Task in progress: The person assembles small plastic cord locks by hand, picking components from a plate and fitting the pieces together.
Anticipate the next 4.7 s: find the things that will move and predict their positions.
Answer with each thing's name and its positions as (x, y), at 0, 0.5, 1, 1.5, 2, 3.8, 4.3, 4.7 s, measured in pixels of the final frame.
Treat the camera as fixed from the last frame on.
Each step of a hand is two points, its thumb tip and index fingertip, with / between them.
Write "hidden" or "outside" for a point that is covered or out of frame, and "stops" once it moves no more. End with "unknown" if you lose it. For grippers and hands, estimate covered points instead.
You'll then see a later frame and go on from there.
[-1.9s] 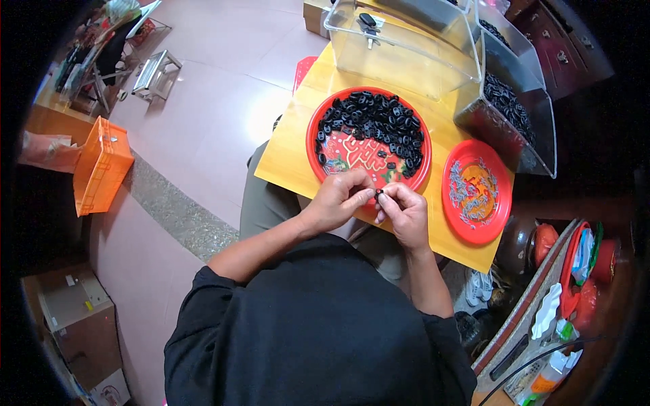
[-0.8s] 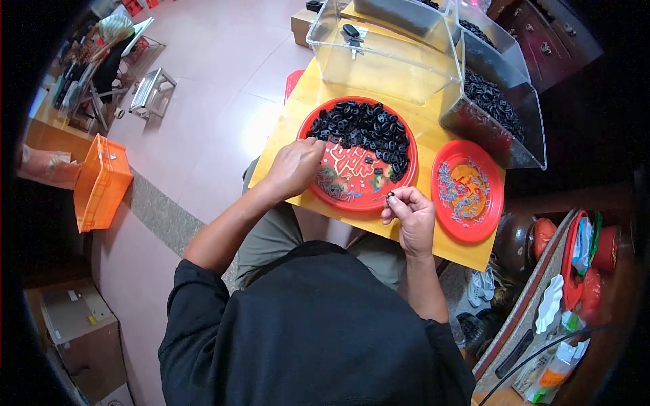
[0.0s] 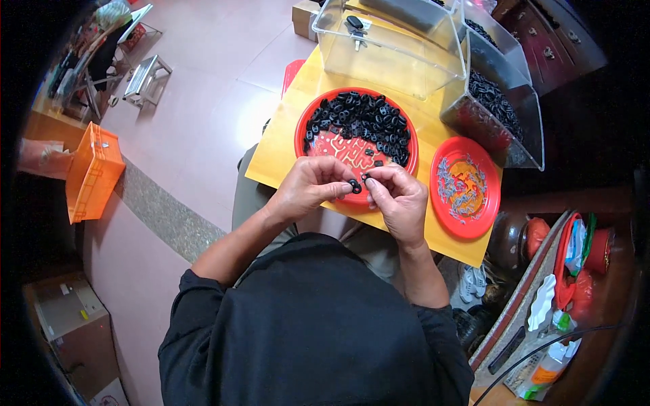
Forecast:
black cord lock plunger with spring: (365, 177) (361, 181) (360, 181) (361, 184) (360, 186) hidden (456, 141) (456, 139)
black oval cord lock body: (354, 186) (357, 188) (357, 189) (359, 188) (359, 189) hidden (456, 141) (456, 139)
left hand: (349, 186)/(353, 179) (352, 184)/(350, 184) (351, 185)/(349, 185) (352, 185)/(347, 188) (354, 183)/(347, 189) (341, 395)/(375, 384) (310, 235)/(323, 224) (316, 228)/(323, 220)
right hand: (371, 180)/(369, 176) (366, 184)/(365, 180) (363, 187)/(362, 183) (354, 197)/(362, 182) (357, 195)/(360, 183) (472, 133)/(472, 128) (464, 142)/(470, 146) (459, 139)/(463, 141)

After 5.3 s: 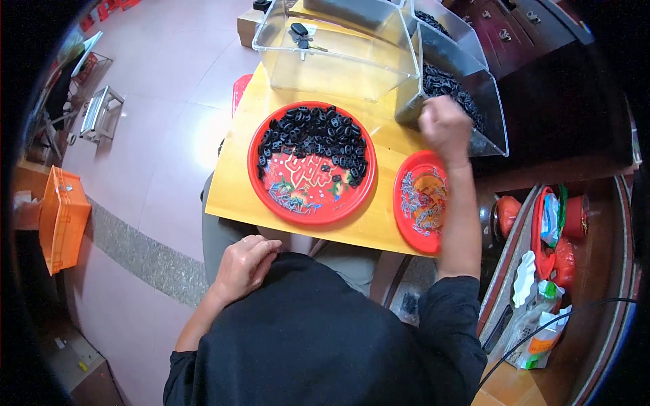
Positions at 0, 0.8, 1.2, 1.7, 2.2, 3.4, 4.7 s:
small black cord lock plunger: (325, 168) (325, 168) (325, 165) (331, 183) (332, 192) (323, 185) hidden
left hand: (274, 254)/(277, 246) (270, 265)/(271, 256) (264, 278)/(265, 271) (279, 208)/(276, 205) (308, 186)/(303, 179) (316, 177)/(315, 184) (319, 188)/(318, 187)
right hand: (427, 111)/(430, 108) (342, 175)/(344, 173) (328, 164)/(334, 161) (335, 181)/(342, 181) (337, 195)/(344, 197) (329, 185)/(327, 177) (327, 187)/(327, 185)

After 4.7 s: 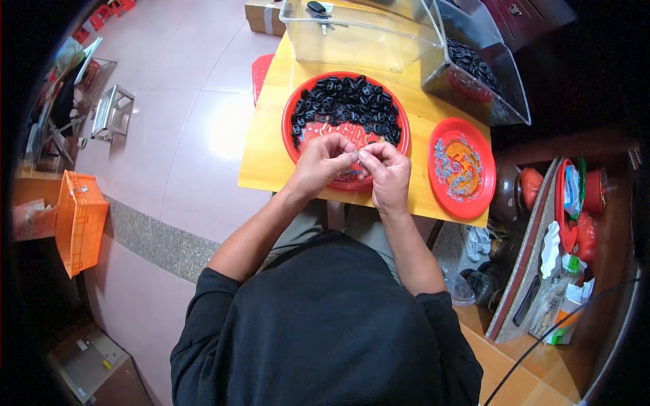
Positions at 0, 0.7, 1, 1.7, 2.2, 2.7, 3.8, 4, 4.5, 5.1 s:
small black cord lock plunger: hidden hidden (357, 151) (364, 149) (364, 151) (367, 157) (363, 161) (383, 156) (374, 165) (385, 166)
tiny metal spring: hidden hidden (351, 148) (358, 151) (360, 153) (363, 157) (361, 162) hidden hidden hidden
left hand: (355, 154)/(354, 154) (350, 143)/(349, 152) (350, 140)/(349, 148) (353, 146)/(354, 148) (352, 149)/(355, 150) (357, 155)/(358, 156) (356, 162)/(356, 160) (346, 253)/(362, 224) outside (270, 368)/(294, 351)
right hand: (363, 152)/(363, 151) (358, 156)/(359, 153) (365, 151)/(365, 150) (365, 153)/(366, 147) (365, 154)/(368, 149) (368, 159)/(370, 154) (365, 161)/(366, 168) (384, 156)/(382, 161) (377, 166)/(376, 169) unknown

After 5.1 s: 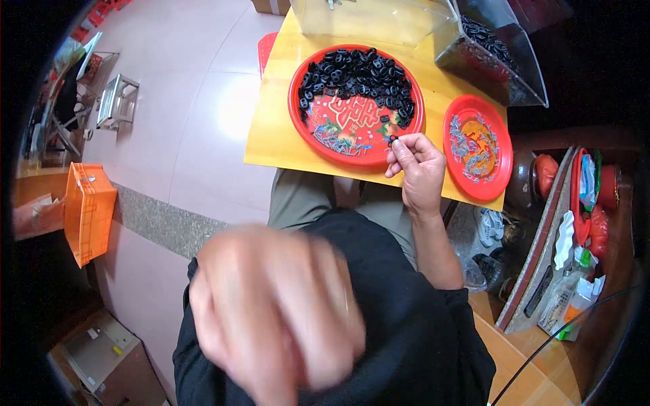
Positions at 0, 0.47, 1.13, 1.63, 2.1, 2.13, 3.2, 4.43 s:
small black cord lock plunger: (394, 140) (400, 142) (398, 136) (388, 126) (390, 128) (390, 128) (386, 132) (376, 140)
black oval cord lock body: hidden hidden (351, 113) (344, 136) (350, 130) (350, 130) (354, 132) (360, 139)
left hand: (256, 369)/(287, 348) (331, 82)/(330, 74) (351, 116)/(357, 106) (346, 117)/(358, 110) (354, 136)/(362, 117) (354, 136)/(363, 118) (350, 137)/(353, 133) (350, 142)/(354, 142)

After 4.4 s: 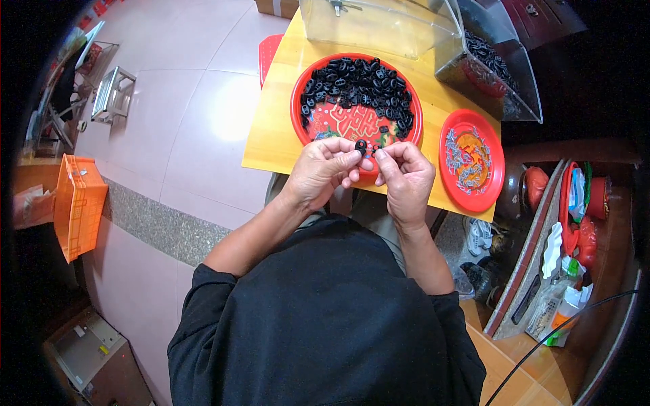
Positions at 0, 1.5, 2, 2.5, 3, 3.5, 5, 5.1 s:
small black cord lock plunger: (376, 149) (368, 186) (375, 118) (379, 64) (380, 19) (380, 19) hidden hidden
black oval cord lock body: (361, 147) (365, 186) (373, 118) (378, 64) (380, 19) (380, 19) hidden hidden
left hand: (354, 151)/(357, 151) (359, 188)/(352, 188) (349, 185)/(340, 188) (339, 175)/(333, 180) (329, 167)/(323, 173) (278, 131)/(271, 120) (281, 134)/(279, 128) (282, 132)/(280, 127)
right hand: (378, 151)/(380, 155) (361, 196)/(358, 178) (447, 100)/(445, 85) (461, 25)/(462, 14) (406, 85)/(408, 84) (400, 6)/(396, 1) (419, 113)/(413, 105) (411, 119)/(406, 111)

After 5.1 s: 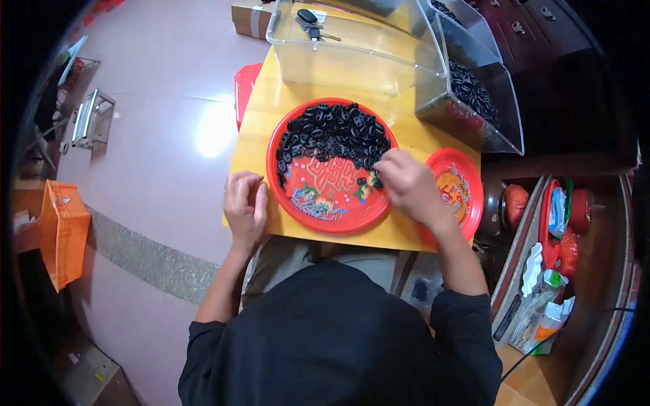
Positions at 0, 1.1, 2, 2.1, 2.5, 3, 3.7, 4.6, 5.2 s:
small black cord lock plunger: (362, 181) (378, 190) (363, 205) (362, 206) (371, 205) (382, 204) (386, 205) (372, 205) (363, 208)
black oval cord lock body: hidden hidden hidden hidden hidden hidden hidden (346, 194) (351, 214)
left hand: (260, 188)/(258, 183) (333, 192)/(330, 188) (352, 199)/(353, 201) (353, 200)/(354, 203) (354, 206)/(352, 208) (322, 155)/(320, 149) (354, 140)/(352, 134) (340, 197)/(341, 187) (343, 216)/(344, 203)
right hand: (391, 171)/(387, 164) (384, 195)/(384, 187) (366, 207)/(362, 199) (366, 208)/(361, 200) (365, 212)/(361, 205) (384, 204)/(384, 199) (390, 204)/(390, 198) (378, 203)/(375, 195) (368, 209)/(367, 203)

